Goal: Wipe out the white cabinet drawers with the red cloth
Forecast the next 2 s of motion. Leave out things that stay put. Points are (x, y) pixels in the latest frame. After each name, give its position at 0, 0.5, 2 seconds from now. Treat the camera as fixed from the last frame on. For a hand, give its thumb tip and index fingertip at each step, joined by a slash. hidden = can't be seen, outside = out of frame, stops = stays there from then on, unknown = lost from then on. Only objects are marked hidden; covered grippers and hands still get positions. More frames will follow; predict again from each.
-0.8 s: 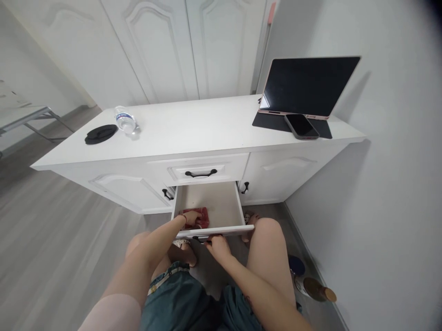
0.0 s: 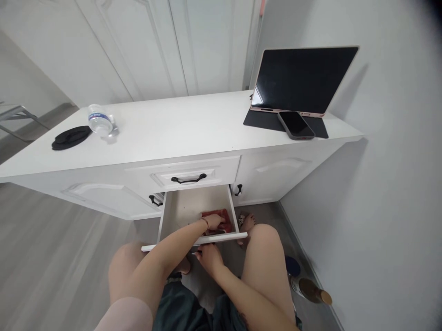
red cloth: (219, 221) (221, 213) (212, 193)
left hand: (220, 229)/(223, 228) (222, 218)/(226, 218) (213, 186)/(212, 187)

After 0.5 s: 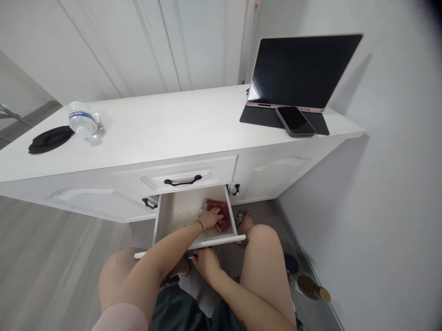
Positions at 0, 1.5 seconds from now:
red cloth: (218, 214) (209, 193)
left hand: (220, 219)/(223, 219) (210, 186)/(208, 187)

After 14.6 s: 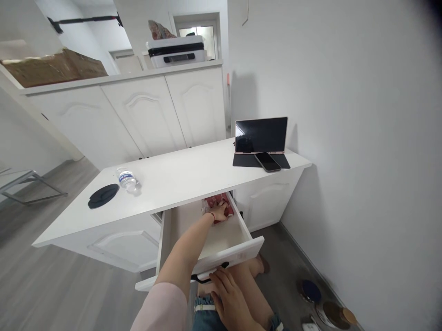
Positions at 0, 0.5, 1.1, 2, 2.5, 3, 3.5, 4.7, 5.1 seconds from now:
red cloth: (218, 205) (213, 204) (195, 209) (184, 224) (184, 234) (194, 245) (211, 242) (206, 207) (197, 216)
left hand: (230, 220)/(229, 207) (218, 211)/(223, 202) (200, 218)/(204, 206) (188, 239)/(192, 222) (184, 253)/(193, 232) (194, 267)/(202, 249) (209, 259)/(221, 247) (211, 217)/(213, 207) (201, 217)/(202, 214)

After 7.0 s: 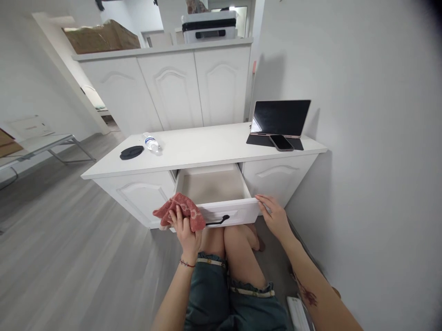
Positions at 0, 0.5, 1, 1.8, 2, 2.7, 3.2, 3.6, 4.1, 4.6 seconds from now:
red cloth: (180, 211) (213, 211) (246, 214) (234, 227) (225, 229) (176, 229) (194, 223) (199, 224) (202, 222) (208, 220)
left hand: (197, 222)/(196, 220) (223, 222)/(223, 217) (247, 224)/(252, 220) (226, 234)/(236, 226) (219, 234)/(226, 224) (175, 238)/(182, 230) (195, 235)/(197, 226) (200, 236)/(203, 227) (207, 235)/(208, 218) (214, 234)/(216, 218)

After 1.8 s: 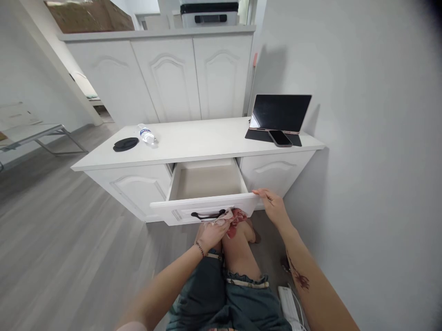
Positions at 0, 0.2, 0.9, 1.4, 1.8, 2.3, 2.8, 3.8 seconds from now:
red cloth: (231, 221) (221, 223) (171, 223) (190, 217) (196, 218) (199, 216) (204, 214) (223, 211)
left hand: (223, 227)/(233, 220) (215, 228)/(222, 218) (170, 232)/(178, 224) (191, 229)/(194, 220) (196, 230)/(200, 220) (203, 229)/(204, 212) (210, 228)/(213, 212) (226, 225)/(231, 212)

